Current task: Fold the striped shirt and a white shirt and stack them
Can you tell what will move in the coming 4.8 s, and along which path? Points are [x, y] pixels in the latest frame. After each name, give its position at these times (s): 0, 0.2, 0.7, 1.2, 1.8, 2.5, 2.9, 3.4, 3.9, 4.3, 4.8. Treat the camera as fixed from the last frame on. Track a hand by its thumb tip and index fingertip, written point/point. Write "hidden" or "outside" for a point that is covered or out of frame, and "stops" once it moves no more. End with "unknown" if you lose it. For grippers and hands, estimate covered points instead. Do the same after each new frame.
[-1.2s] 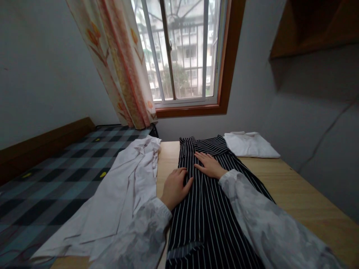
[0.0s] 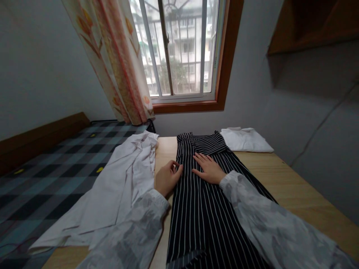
black shirt with white stripes: [209, 196] [209, 196] [210, 198] [210, 197] [212, 197] [205, 190] [205, 187] [204, 189] [207, 190] [211, 193] [208, 193]
left hand: [182, 167]/[179, 169] [181, 168]/[176, 166] [181, 169]/[178, 166] [180, 174]/[181, 171] [181, 167]/[178, 174] [181, 154]/[179, 153] [182, 154]/[178, 151] [181, 156]/[180, 154] [177, 155]/[177, 153] [195, 157]/[191, 149] [197, 159]/[196, 150]
right hand: [192, 170]/[192, 157] [192, 173]/[192, 158] [193, 179]/[193, 163] [197, 168]/[198, 156] [199, 178]/[200, 163] [191, 143]/[195, 147] [194, 140]/[194, 140] [186, 151]/[184, 144] [204, 147]/[206, 141] [223, 153]/[228, 152] [220, 149]/[221, 146]

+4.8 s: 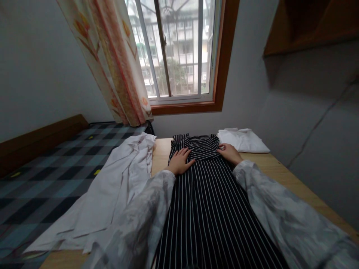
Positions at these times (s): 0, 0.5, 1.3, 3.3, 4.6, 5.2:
black shirt with white stripes: [205, 194] [203, 193] [199, 193] [192, 195] [203, 182] [209, 175]
left hand: [194, 160]/[193, 151] [191, 158]/[190, 150] [175, 164]/[169, 165] [169, 172]/[165, 170] unknown
right hand: [217, 150]/[218, 147] [214, 152]/[213, 143] [214, 156]/[213, 153] [201, 140]/[211, 140] [249, 130]/[253, 129] [259, 137]/[263, 134]

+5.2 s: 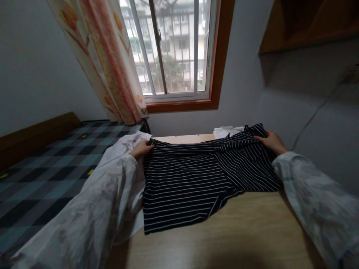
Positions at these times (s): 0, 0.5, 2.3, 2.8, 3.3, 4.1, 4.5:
black shirt with white stripes: [205, 173] [207, 171] [212, 169] [207, 161] stops
left hand: [158, 149]/[154, 149] [166, 155]/[165, 152] [172, 192]/[170, 193] [163, 161]/[160, 162] [161, 166]/[158, 163] [155, 161]/[156, 160] [177, 160]/[175, 159]

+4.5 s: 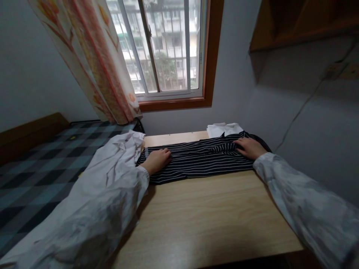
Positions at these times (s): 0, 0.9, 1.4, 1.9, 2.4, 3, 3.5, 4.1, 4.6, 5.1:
black shirt with white stripes: [202, 158] [204, 159] [204, 160] [204, 160] [204, 160] [206, 161] [208, 161] [208, 160] [225, 156] [226, 156]
left hand: [171, 158]/[169, 157] [185, 166]/[185, 156] [184, 172]/[183, 158] [180, 167]/[176, 156] [174, 163]/[171, 156] [156, 159]/[143, 160] [153, 158]/[150, 162] [151, 154]/[150, 152] [199, 150]/[199, 145] [191, 180]/[188, 170]
right hand: [237, 148]/[232, 144] [230, 157]/[223, 148] [227, 165]/[222, 151] [240, 154]/[239, 144] [242, 158]/[239, 148] [241, 159]/[239, 148] [228, 155]/[227, 144] [195, 171]/[192, 157] [206, 150]/[201, 146] [200, 151]/[204, 144]

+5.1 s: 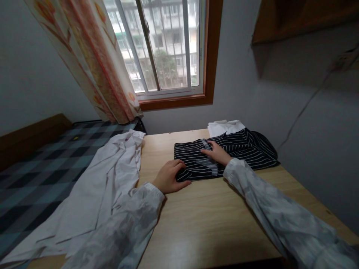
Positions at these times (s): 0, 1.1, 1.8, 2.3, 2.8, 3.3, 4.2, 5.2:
black shirt with white stripes: [227, 154] [220, 157] [218, 157] [218, 157] [220, 156] stops
left hand: [191, 180]/[188, 169] [175, 167]/[174, 165] [173, 177]/[176, 176] [173, 177]/[176, 176] [174, 180]/[175, 180] [177, 172]/[181, 169] [177, 173]/[183, 165] [172, 164]/[167, 168]
right hand: [200, 150]/[204, 142] [190, 169]/[194, 169] [193, 154]/[193, 159] unknown

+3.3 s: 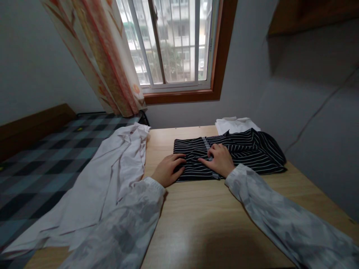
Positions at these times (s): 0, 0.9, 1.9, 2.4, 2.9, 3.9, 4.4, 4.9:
black shirt with white stripes: [232, 154] [231, 154] [231, 155] [224, 155] stops
left hand: [184, 168]/[188, 165] [184, 169]/[190, 161] [178, 159]/[173, 163] [171, 151]/[166, 153] [184, 170]/[182, 163] [175, 159]/[172, 156] [174, 160]/[171, 157] [170, 157]/[163, 153]
right hand: [199, 159]/[208, 158] [203, 154]/[204, 157] [207, 151]/[205, 149] [205, 155]/[201, 149] [198, 170]/[196, 171] [188, 140]/[187, 137] [186, 136]/[185, 137] [192, 132]/[190, 132]

